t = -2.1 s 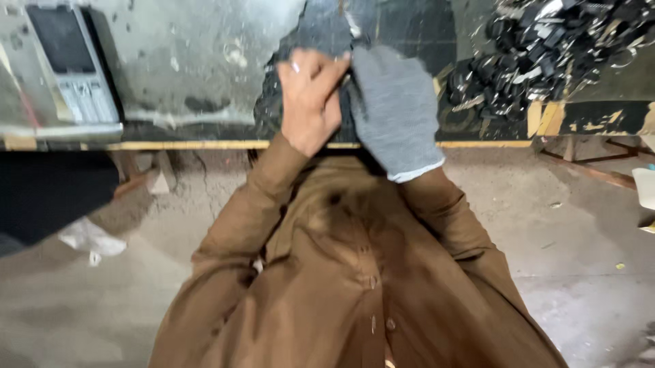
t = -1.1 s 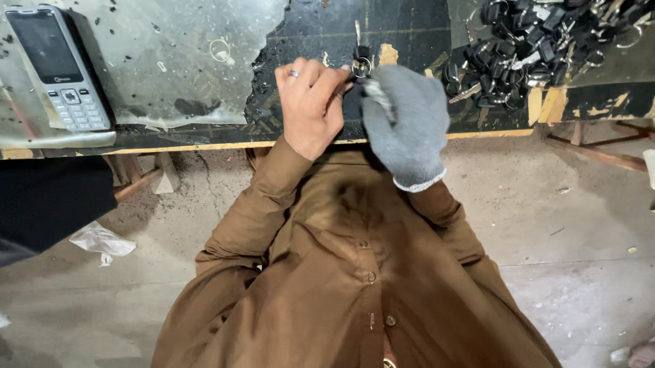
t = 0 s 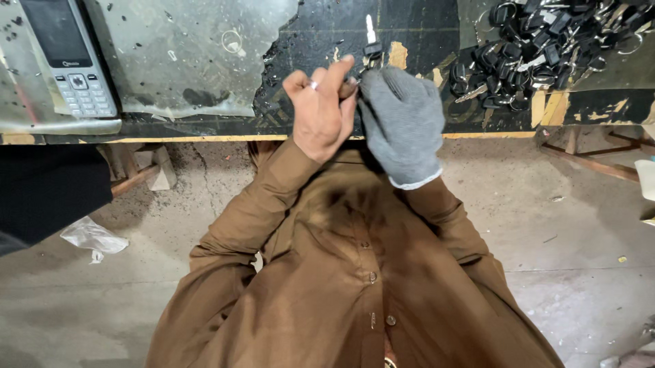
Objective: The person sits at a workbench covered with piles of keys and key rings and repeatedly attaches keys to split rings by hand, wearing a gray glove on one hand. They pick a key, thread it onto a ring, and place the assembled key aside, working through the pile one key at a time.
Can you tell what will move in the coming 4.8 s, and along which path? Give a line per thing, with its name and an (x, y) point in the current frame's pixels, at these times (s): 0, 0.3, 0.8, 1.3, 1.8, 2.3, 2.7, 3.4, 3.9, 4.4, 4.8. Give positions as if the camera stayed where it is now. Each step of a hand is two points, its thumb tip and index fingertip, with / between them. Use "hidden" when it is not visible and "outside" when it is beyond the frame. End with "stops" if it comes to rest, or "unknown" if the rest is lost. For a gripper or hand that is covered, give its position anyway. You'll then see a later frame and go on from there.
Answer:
small tape-wrapped hand tool: hidden hidden hidden hidden (417, 180) (404, 146) (382, 115) (390, 89) (403, 106) (439, 96) (389, 105)
black-headed keys on a ring: (370, 57) (372, 52) (348, 49) (363, 87) hidden hidden hidden hidden hidden hidden hidden
black-headed keys on a ring: hidden hidden hidden hidden hidden (377, 149) (383, 49) (374, 51) (350, 70) (368, 65) (380, 62)
left hand: (345, 88)/(343, 53) (346, 98)/(342, 64) (324, 86)/(333, 62) (340, 109)/(340, 86) (439, 71)/(488, 42) (363, 149)/(381, 138) (367, 71)/(366, 57) (357, 77)/(358, 64) (341, 97)/(358, 71) (367, 118)/(376, 101) (359, 82)/(364, 69)
right hand: (364, 104)/(365, 86) (359, 91)/(360, 64) (361, 115)/(366, 102) (382, 118)/(382, 92) (388, 179)/(417, 152) (384, 143)/(390, 111) (385, 111)/(391, 104) (381, 95)/(390, 70) (377, 106)/(395, 75) (410, 87)/(437, 46) (384, 112)/(390, 95)

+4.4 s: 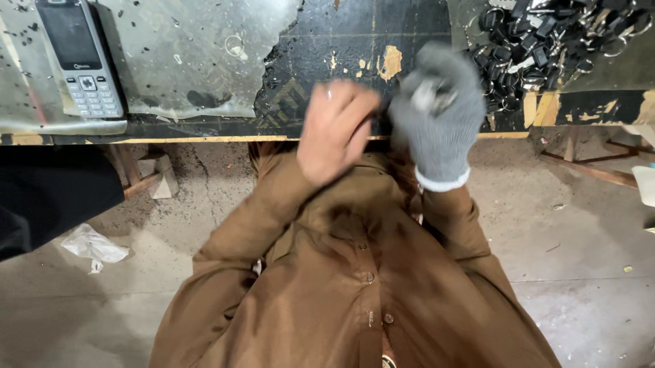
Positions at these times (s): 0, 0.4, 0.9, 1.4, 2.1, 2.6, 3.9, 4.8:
small tape-wrapped hand tool: (432, 95) (385, 105) (387, 88) hidden hidden hidden (404, 154) (386, 109)
black-headed keys on a ring: (364, 67) (375, 65) (370, 58) (367, 40) (365, 47) (338, 51) hidden hidden
left hand: (364, 119)/(372, 101) (356, 85)/(361, 71) (356, 77)/(357, 67) (351, 62)/(361, 47) (343, 96)/(338, 60) (324, 81)/(324, 60) (309, 82)/(319, 56) (367, 74)/(368, 60)
right hand: (404, 87)/(428, 47) (380, 112)/(386, 96) (379, 91)/(387, 64) (366, 79)/(370, 61) (354, 89)/(356, 60) (354, 115)/(354, 92) (373, 161)/(395, 136) (389, 106)/(400, 92)

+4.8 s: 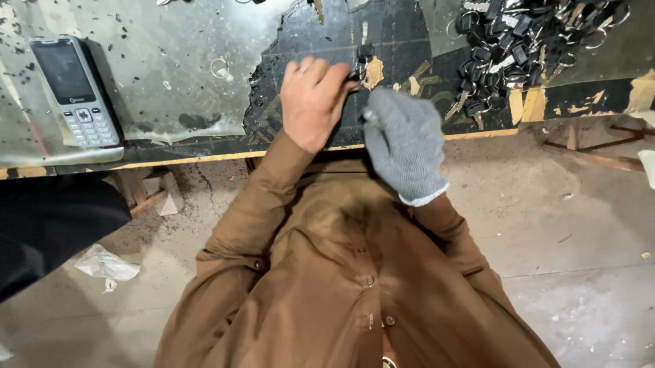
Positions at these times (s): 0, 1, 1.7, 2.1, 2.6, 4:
small tape-wrapped hand tool: (370, 117) (352, 92) (414, 74) (370, 101) (371, 89) hidden
black-headed keys on a ring: (362, 61) (337, 49) (372, 66) (356, 71) (353, 63) (346, 59)
left hand: (351, 83)/(350, 70) (313, 81)/(322, 53) (343, 98)/(361, 74) (335, 95)/(343, 83) (336, 85)/(342, 76) (324, 84)/(315, 50)
right hand: (373, 113)/(382, 100) (351, 96)/(354, 64) (388, 82)/(414, 40) (365, 106)/(370, 80) (358, 95)/(366, 69) (352, 112)/(357, 89)

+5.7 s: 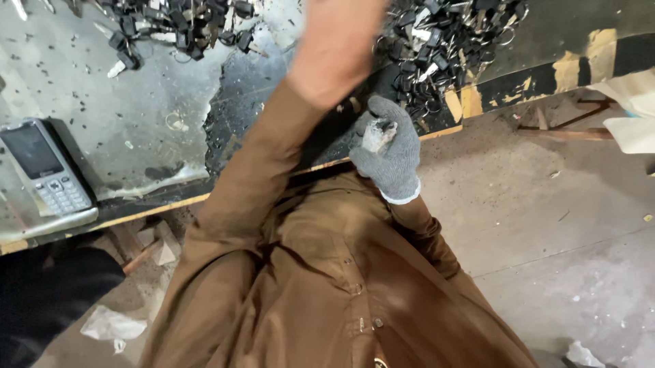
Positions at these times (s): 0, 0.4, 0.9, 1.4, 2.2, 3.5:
small tape-wrapped hand tool: (379, 134) (343, 137) (312, 119) (310, 114) hidden (376, 121)
black-headed keys on a ring: hidden (309, 144) (295, 94) (293, 91) (285, 91) hidden
left hand: (359, 36)/outside (325, 157)/(330, 136) (284, 121)/(288, 109) (286, 111)/(280, 98) (284, 117)/(265, 91) (374, 38)/outside
right hand: (353, 151)/(375, 103) (325, 139)/(324, 117) (308, 123)/(306, 101) (301, 117)/(302, 95) (295, 126)/(287, 107) (355, 140)/(379, 88)

